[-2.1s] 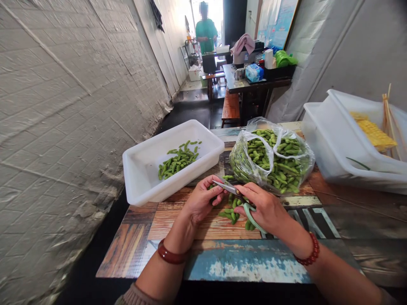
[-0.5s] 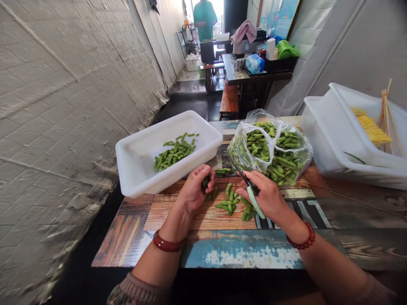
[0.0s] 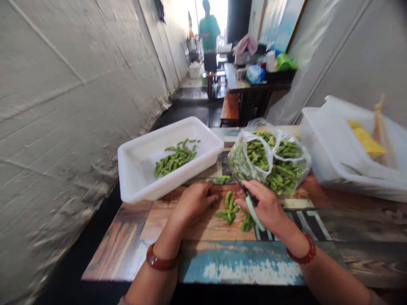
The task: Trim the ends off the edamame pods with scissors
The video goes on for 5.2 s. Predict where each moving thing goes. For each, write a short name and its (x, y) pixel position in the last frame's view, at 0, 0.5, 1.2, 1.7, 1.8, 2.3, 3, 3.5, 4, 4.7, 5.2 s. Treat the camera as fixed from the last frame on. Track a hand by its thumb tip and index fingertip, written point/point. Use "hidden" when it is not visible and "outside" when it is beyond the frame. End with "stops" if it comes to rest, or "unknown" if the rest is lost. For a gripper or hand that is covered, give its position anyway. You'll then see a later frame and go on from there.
scissors with mint green handles: (247, 195) (244, 195) (236, 200) (234, 187) (233, 188) (228, 196) (318, 245) (274, 218) (316, 222) (322, 221) (322, 221)
handful of edamame pods: (205, 188) (205, 185) (209, 189) (210, 191) (208, 192) (175, 230) (178, 228) (183, 224) (182, 227) (216, 199) (219, 190)
small cluster of edamame pods: (219, 180) (219, 180) (219, 180) (219, 180) (219, 180) (219, 180) (219, 180) (219, 180) (219, 180) (216, 194) (220, 190)
left hand: (214, 199)/(212, 200) (219, 188)/(215, 188) (227, 194)/(222, 193) (219, 178)/(213, 183) (218, 181)/(209, 185) (186, 224)/(185, 221) (185, 224)/(189, 219) (190, 223)/(192, 217) (189, 227)/(193, 215) (223, 216)/(219, 183) (218, 193)/(222, 180)
right hand: (237, 201)/(236, 186) (235, 201)/(234, 186) (233, 211)/(228, 192) (232, 204)/(233, 184) (233, 204)/(233, 185) (234, 210)/(230, 190) (333, 267)/(316, 242) (287, 244)/(278, 223) (317, 240)/(306, 222) (217, 208)/(215, 185) (222, 190)/(218, 182)

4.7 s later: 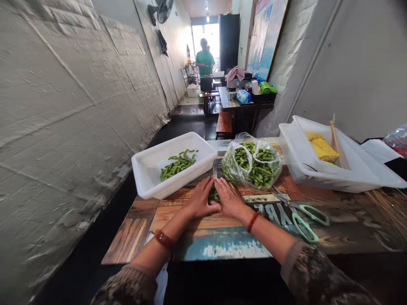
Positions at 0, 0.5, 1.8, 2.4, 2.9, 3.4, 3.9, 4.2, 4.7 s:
white rectangular plastic tray: (174, 164) (174, 164) (174, 164) (174, 164) (179, 158) (186, 150) (207, 136) (202, 127) (217, 118)
batch of trimmed edamame pods: (178, 164) (178, 164) (178, 164) (178, 164) (182, 160) (188, 153) (221, 148) (227, 144) (241, 134)
small cluster of edamame pods: (214, 192) (212, 173) hidden hidden hidden hidden hidden hidden hidden
left hand: (220, 209)/(217, 182) (215, 190)/(219, 180) (228, 133)/(229, 138) (154, 158)/(153, 164) unknown
right hand: (215, 203)/(214, 184) (219, 187)/(215, 181) (253, 135)/(249, 135) (238, 164)/(236, 161) (240, 149)/(238, 149) (239, 141)/(242, 139) (262, 161)/(264, 157) (251, 160)/(251, 165) (254, 156)/(252, 161)

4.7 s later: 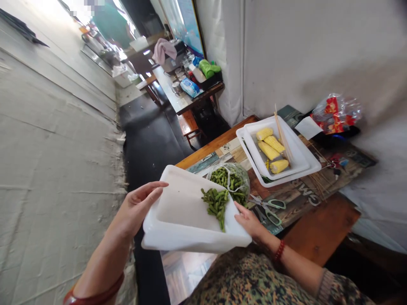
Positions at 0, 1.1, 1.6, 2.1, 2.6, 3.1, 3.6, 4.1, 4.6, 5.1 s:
white rectangular plastic tray: (194, 212) (187, 220) (174, 247) (164, 248) (165, 231) stops
clear plastic bag of edamame: (230, 182) (230, 182) (230, 182) (230, 182) (230, 182) (225, 189) (224, 189) (224, 189) (223, 182) (223, 169)
batch of trimmed edamame pods: (216, 203) (221, 188) hidden hidden hidden hidden hidden hidden hidden hidden
left hand: (165, 189)/(167, 186) (152, 193)/(159, 193) (116, 232)/(131, 225) (131, 268)/(126, 258) (149, 250)/(147, 245) (223, 214)/(220, 211) (221, 215)/(221, 218) (219, 208)/(221, 210) (223, 184)/(225, 186) (226, 168)/(228, 170)
right hand: (232, 218)/(231, 203) (229, 224)/(224, 209) (220, 235)/(213, 219) (201, 230)/(195, 217) (236, 190)/(233, 189) (229, 177)/(231, 173) (223, 175)/(224, 178) (238, 180)/(239, 184) (219, 193)/(217, 187) (223, 173)/(221, 168)

